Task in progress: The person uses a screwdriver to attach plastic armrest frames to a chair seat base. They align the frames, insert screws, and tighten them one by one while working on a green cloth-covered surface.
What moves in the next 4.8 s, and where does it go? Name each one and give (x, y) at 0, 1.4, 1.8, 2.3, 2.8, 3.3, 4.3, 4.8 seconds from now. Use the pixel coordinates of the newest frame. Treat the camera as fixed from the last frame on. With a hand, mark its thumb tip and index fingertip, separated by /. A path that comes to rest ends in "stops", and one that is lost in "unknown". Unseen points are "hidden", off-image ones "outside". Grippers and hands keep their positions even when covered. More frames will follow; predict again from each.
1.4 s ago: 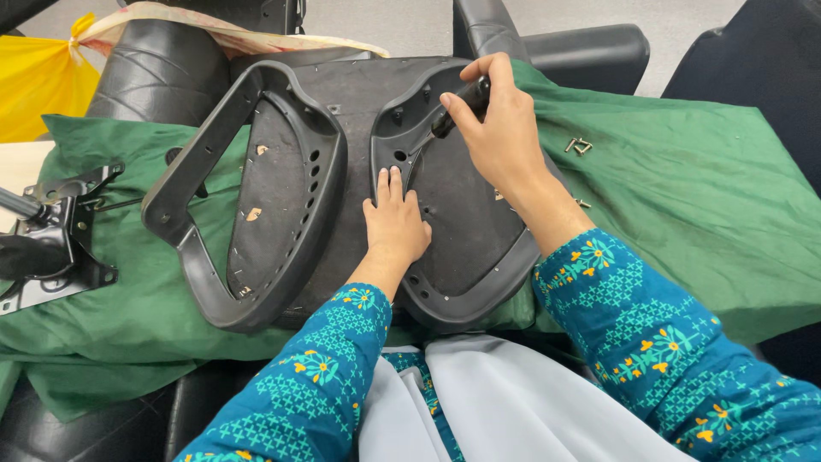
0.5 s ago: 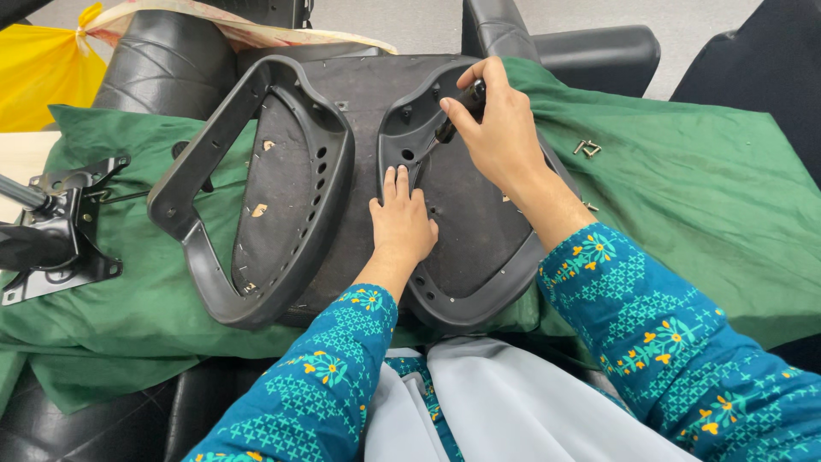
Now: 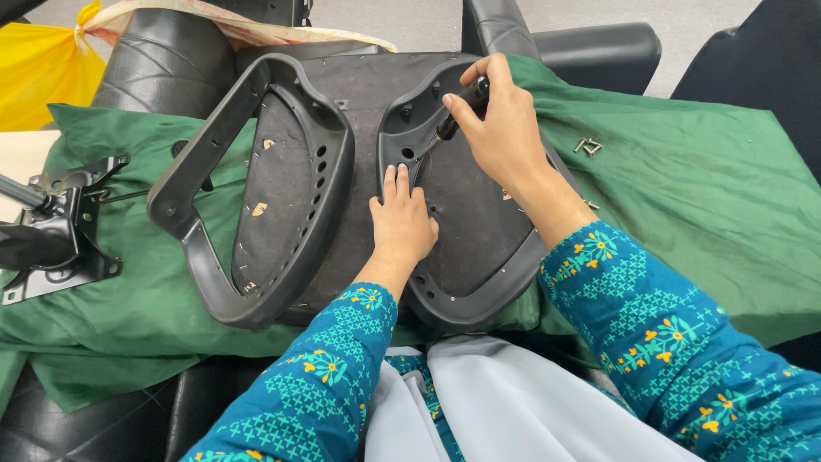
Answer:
black-handled screwdriver: (450, 123) (438, 110) stops
right hand: (449, 96)/(473, 80) (443, 65)/(438, 45) (451, 55)/(431, 24) (441, 54)/(421, 22) (446, 52)/(426, 24) (451, 49)/(431, 21) (451, 56)/(439, 35) (441, 56)/(428, 45)

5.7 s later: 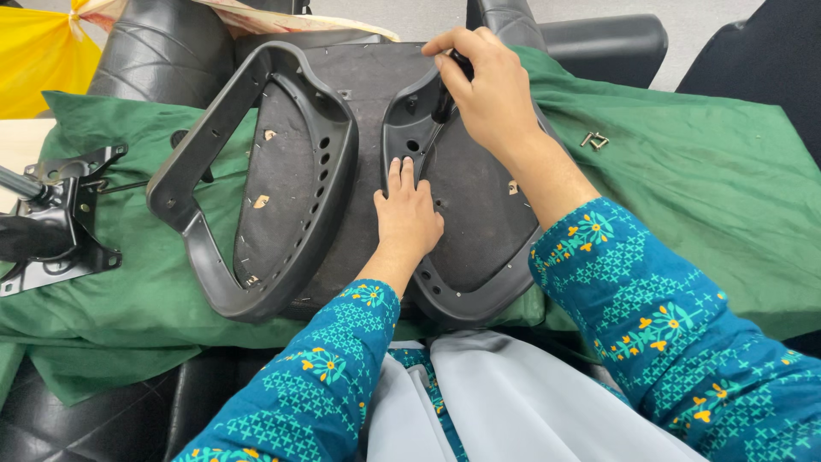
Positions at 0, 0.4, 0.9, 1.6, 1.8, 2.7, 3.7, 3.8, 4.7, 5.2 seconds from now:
black-handled screwdriver: (444, 108) (442, 108) (441, 112) (441, 113) (436, 114) (435, 119) (479, 178) (476, 185) (461, 195) (463, 197)
black plastic armrest frame: (410, 163) (411, 162) (409, 162) (410, 163) (410, 163) (411, 163) (414, 160) (415, 161) (415, 165) (412, 181)
left hand: (434, 215)/(419, 192) (433, 215)/(418, 194) (432, 215)/(418, 193) (433, 216)/(419, 193) (434, 215)/(420, 193) (433, 214)/(421, 194) (441, 206)/(419, 156) (440, 203)/(422, 153) (438, 209)/(421, 162) (428, 215)/(374, 187)
right hand: (443, 61)/(433, 51) (447, 59)/(437, 29) (448, 62)/(433, 44) (441, 71)/(442, 62) (442, 69)/(428, 44) (439, 78)/(435, 60) (478, 207)/(479, 211) (475, 211)/(478, 214) (467, 221)/(477, 214) (468, 221)/(475, 217)

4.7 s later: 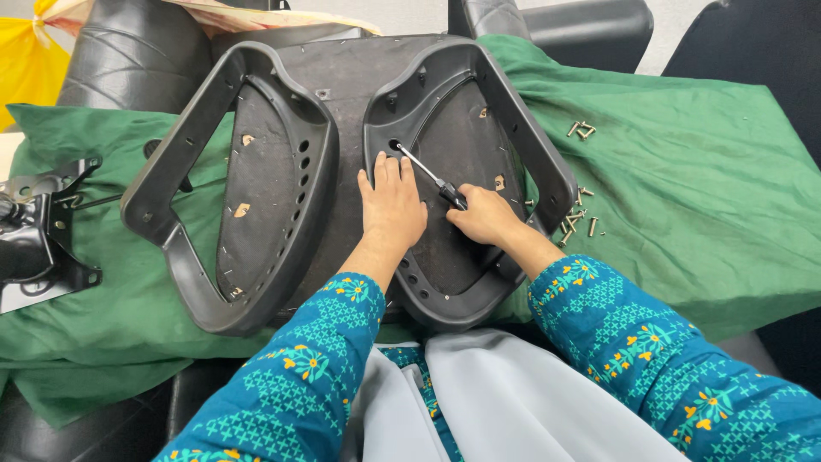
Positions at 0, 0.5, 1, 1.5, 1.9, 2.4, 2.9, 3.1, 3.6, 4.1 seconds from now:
black-handled screwdriver: (445, 189) (447, 190) (465, 182) (495, 181) (512, 176) (615, 162) (686, 177) (696, 180) (682, 174) (607, 138)
black plastic armrest frame: (394, 162) (392, 179) (433, 175) (452, 176) (469, 169) (590, 154) (652, 172) (658, 174) (651, 177) (644, 188)
left hand: (422, 205)/(401, 157) (411, 211)/(356, 186) (453, 205)/(400, 187) (463, 204)/(455, 200) (483, 190)/(485, 181) (599, 174)/(596, 165) (655, 189)/(648, 179) (660, 193)/(663, 189) (659, 180)/(663, 193) (577, 138)/(575, 134)
right hand: (453, 215)/(462, 207) (453, 214)/(460, 210) (463, 206)/(470, 201) (486, 206)/(489, 204) (511, 212)/(513, 204) (613, 201)/(615, 190) (676, 206)/(679, 196) (684, 209)/(688, 198) (676, 202)/(680, 194) (591, 163)/(587, 160)

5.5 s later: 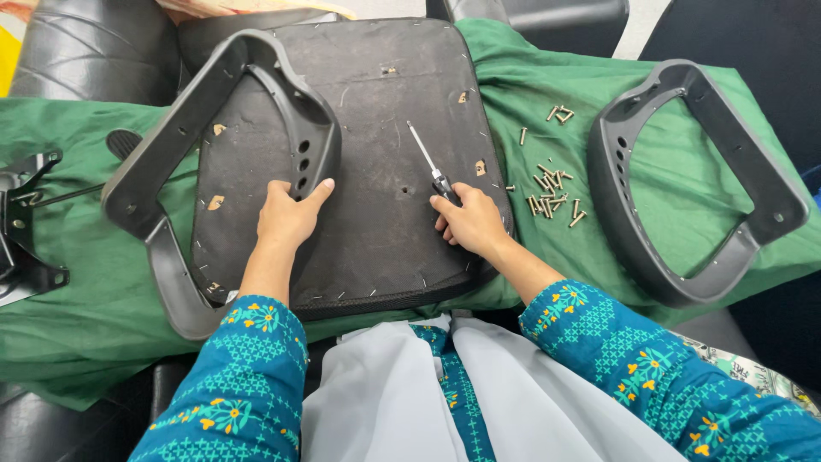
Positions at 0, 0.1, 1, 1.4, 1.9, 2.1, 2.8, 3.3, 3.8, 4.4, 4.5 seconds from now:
black-handled screwdriver: (439, 180) (440, 178) (465, 168) (464, 169) (464, 168) (464, 169) (459, 171) (449, 164) stops
black plastic armrest frame: (304, 190) (309, 191) (412, 186) (412, 185) (413, 185) (414, 185) (413, 186) (417, 185) (418, 196) stops
left hand: (332, 184)/(283, 186) (334, 186)/(290, 190) (397, 181)/(403, 186) (394, 188)/(400, 202) (394, 190)/(408, 201) (397, 188)/(407, 198) (397, 193)/(408, 207) (401, 191)/(412, 198) (411, 224)/(408, 233) (430, 221)/(424, 227) (431, 220)/(425, 225)
right hand: (434, 199)/(440, 209) (436, 197)/(441, 209) (443, 179)/(446, 191) (445, 182)/(446, 190) (446, 183)/(447, 191) (446, 184)/(448, 190) (424, 183)/(440, 199) (414, 196)/(432, 199) (421, 189)/(437, 190) stops

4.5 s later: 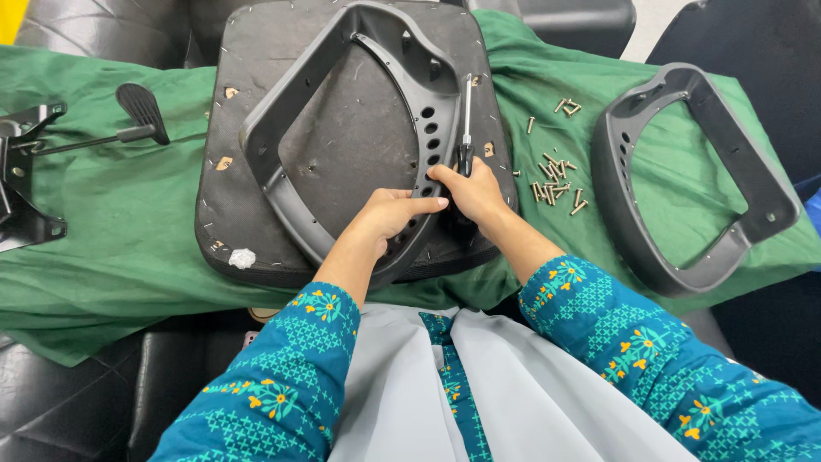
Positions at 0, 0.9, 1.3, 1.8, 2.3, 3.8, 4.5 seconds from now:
black-handled screwdriver: (466, 148) (496, 152) (492, 150) (493, 149) (484, 149) (483, 152) (501, 145)
black plastic armrest frame: (432, 176) (453, 163) stops
left hand: (442, 204)/(432, 210) (450, 187)/(439, 187) (440, 184)/(443, 183) (430, 185)/(445, 182) (430, 188)/(441, 182) (447, 185)/(444, 179) (446, 188)/(439, 182)
right hand: (434, 171)/(449, 175) (457, 160)/(477, 173) (455, 159)/(470, 171) (455, 159)/(469, 170) (455, 157)/(468, 168) (480, 156)/(502, 145) (561, 153)/(564, 150)

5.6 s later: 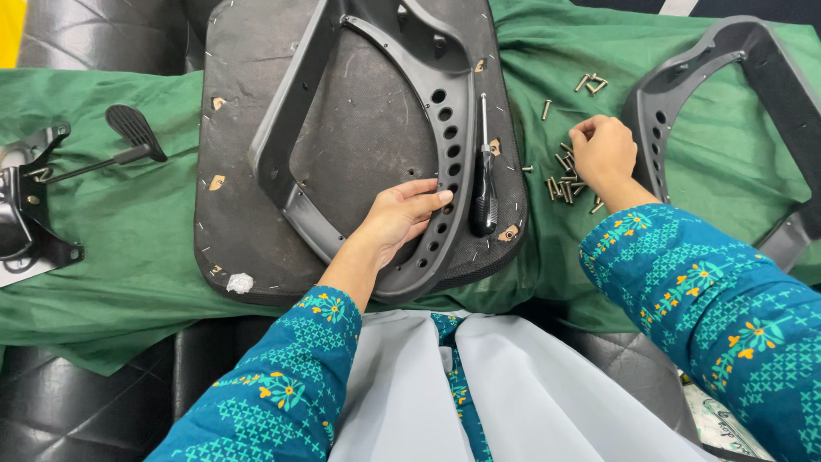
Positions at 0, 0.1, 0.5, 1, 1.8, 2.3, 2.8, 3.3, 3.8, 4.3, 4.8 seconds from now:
black-handled screwdriver: (485, 171) (485, 171) (485, 171) (485, 171) (485, 171) (485, 171) (485, 171) (485, 171) (485, 171) (480, 201) (498, 199)
small metal screw: (572, 136) (569, 122) (476, 128) (441, 183) (436, 181) (437, 178) (437, 175) (437, 173) (436, 172) hidden hidden
left hand: (446, 196)/(440, 186) (445, 195)/(439, 185) (445, 198)/(436, 188) (444, 197)/(444, 183) (429, 190)/(443, 185) (428, 184)/(441, 188) (429, 189)/(445, 186) (435, 194)/(445, 186) (430, 190)/(443, 186) stops
right hand: (573, 132)/(578, 135) (569, 119)/(574, 121) (480, 126)/(481, 129) (449, 180)/(452, 172) (441, 183)/(444, 175) (441, 183)/(447, 167) (442, 185)/(445, 162) (442, 185)/(444, 159) (440, 182)/(444, 158) (478, 178)/(494, 152) (491, 186)/(508, 158)

